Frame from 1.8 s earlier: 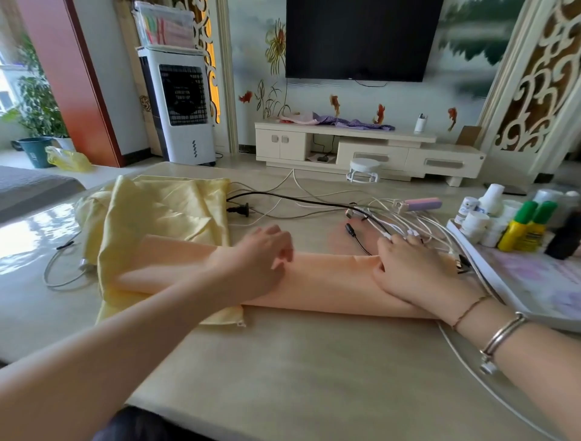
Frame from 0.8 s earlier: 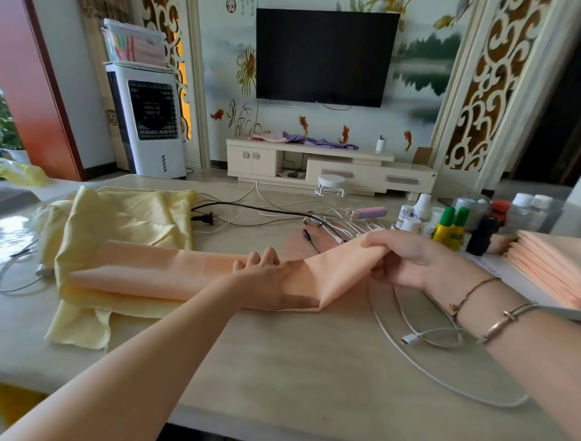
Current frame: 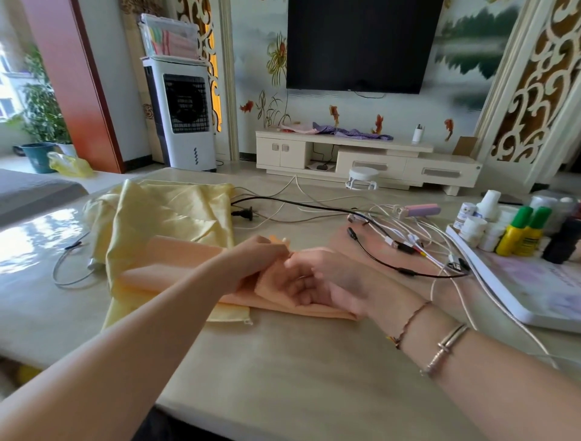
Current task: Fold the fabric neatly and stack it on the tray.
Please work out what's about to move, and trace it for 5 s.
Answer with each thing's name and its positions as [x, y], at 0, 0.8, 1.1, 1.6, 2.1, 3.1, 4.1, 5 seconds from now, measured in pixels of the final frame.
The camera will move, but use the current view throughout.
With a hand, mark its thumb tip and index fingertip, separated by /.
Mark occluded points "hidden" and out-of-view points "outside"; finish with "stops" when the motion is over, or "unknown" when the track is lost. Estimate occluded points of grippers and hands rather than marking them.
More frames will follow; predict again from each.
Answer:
peach cloth: [254, 284] [230, 285] [227, 291] [246, 295] [348, 292] [353, 292] outside outside
left hand: [293, 249]/[287, 263] [180, 244]/[157, 228] [159, 272]/[124, 273] [173, 242]/[164, 240] [301, 269]/[305, 249] [279, 307]/[327, 294] outside outside
right hand: [282, 266]/[276, 272] [264, 284]/[265, 256] [268, 291]/[267, 258] [257, 295]/[261, 258] [321, 255]/[319, 260] [353, 246]/[350, 240] outside outside

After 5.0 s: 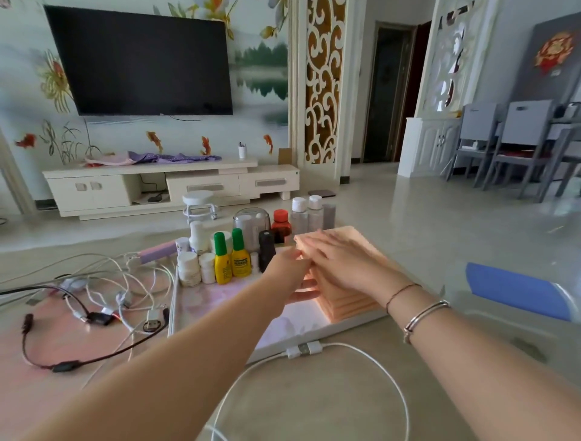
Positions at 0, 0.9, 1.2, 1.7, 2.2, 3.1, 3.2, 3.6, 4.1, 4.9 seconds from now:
peach cloth: [340, 250] hidden hidden hidden [280, 265] stops
left hand: [314, 261]/[313, 255] outside outside outside outside outside unknown
right hand: [311, 247]/[300, 231] outside outside outside outside outside outside [43, 384]/[61, 381] outside outside

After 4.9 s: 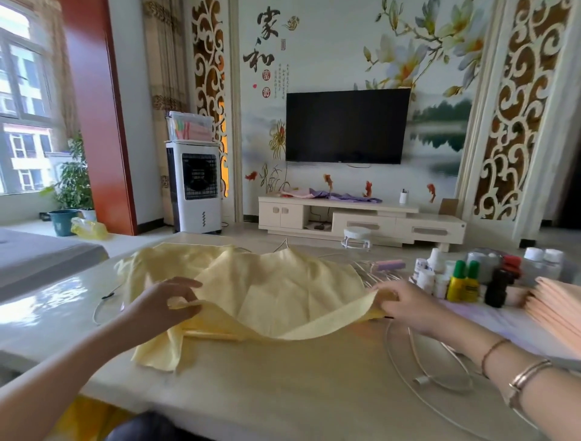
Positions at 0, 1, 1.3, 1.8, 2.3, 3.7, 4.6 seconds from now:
yellow satin cloth: [277, 296] [278, 358] [278, 353] [277, 353] [273, 338] [270, 315] [259, 316]
left hand: [200, 311]/[197, 313] [201, 314]/[201, 314] [202, 306]/[202, 302] [279, 401]/[275, 363] [221, 352]/[239, 343] [306, 325]/[301, 305] [271, 281]/[284, 297]
right hand: [373, 304]/[361, 307] [365, 310]/[373, 309] [364, 303]/[374, 291] [342, 398]/[326, 359] [349, 345]/[350, 351] [321, 326]/[322, 305] [298, 313]/[283, 304]

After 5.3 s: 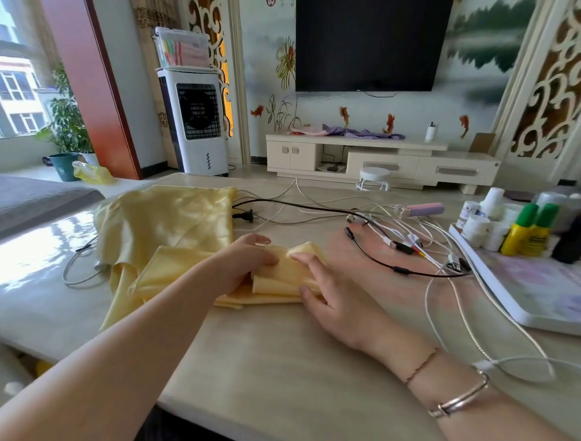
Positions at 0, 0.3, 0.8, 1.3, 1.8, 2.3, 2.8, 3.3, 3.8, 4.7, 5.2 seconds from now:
yellow satin cloth: [259, 277] [257, 279] [243, 279] [229, 281] [223, 269] [302, 276] [298, 276] [362, 228] outside outside outside
left hand: [279, 263]/[275, 244] [278, 259]/[271, 243] [263, 249]/[256, 239] [171, 266]/[146, 265] [225, 231]/[195, 201] [289, 263]/[295, 249] [305, 291]/[327, 274] [324, 232]/[340, 210] outside outside [517, 233]/[530, 228]
right hand: [298, 286]/[288, 253] [293, 278]/[285, 261] [260, 282]/[269, 253] [248, 287]/[267, 253] [248, 285]/[262, 253] [327, 223]/[328, 241] [322, 250]/[345, 247] [359, 184]/[355, 198] outside outside outside

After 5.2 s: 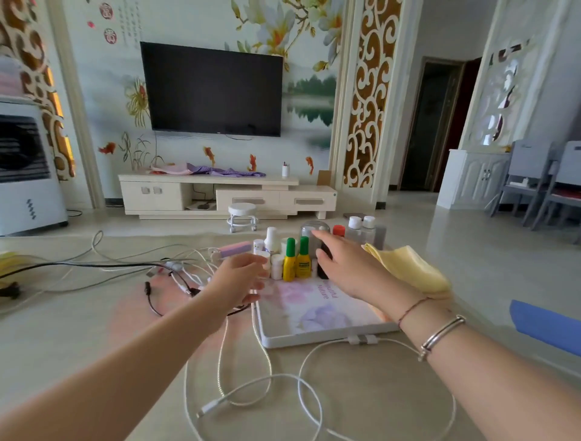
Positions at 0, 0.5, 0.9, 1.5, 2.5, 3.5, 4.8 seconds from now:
yellow satin cloth: [9, 266] [9, 266] outside [27, 313] [170, 233] [176, 358] [160, 289]
left hand: [257, 269]/[268, 263] outside outside outside outside outside outside
right hand: [315, 246]/[307, 225] outside outside [58, 359]/[57, 353] [113, 39]/[79, 43] [208, 253]/[201, 260] [232, 299]/[220, 283]

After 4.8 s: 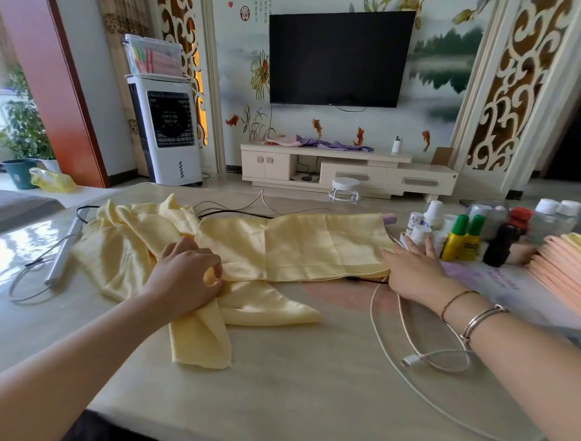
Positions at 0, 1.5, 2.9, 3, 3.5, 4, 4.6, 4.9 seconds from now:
yellow satin cloth: [290, 247] [296, 241] [294, 307] [278, 305] [278, 305] [268, 304] [255, 306] [255, 307]
left hand: [227, 274]/[224, 268] [219, 254]/[226, 253] [257, 277]/[266, 271] [300, 298]/[310, 296] [352, 324]/[341, 291] [359, 333]/[339, 288] [274, 234]/[274, 285] [270, 297]/[261, 280]
right hand: [399, 267]/[380, 249] [383, 254]/[377, 253] [393, 277]/[386, 273] [392, 278]/[385, 271] [399, 287]/[398, 272] [371, 256]/[370, 259] [282, 252]/[284, 260] [293, 275]/[284, 274]

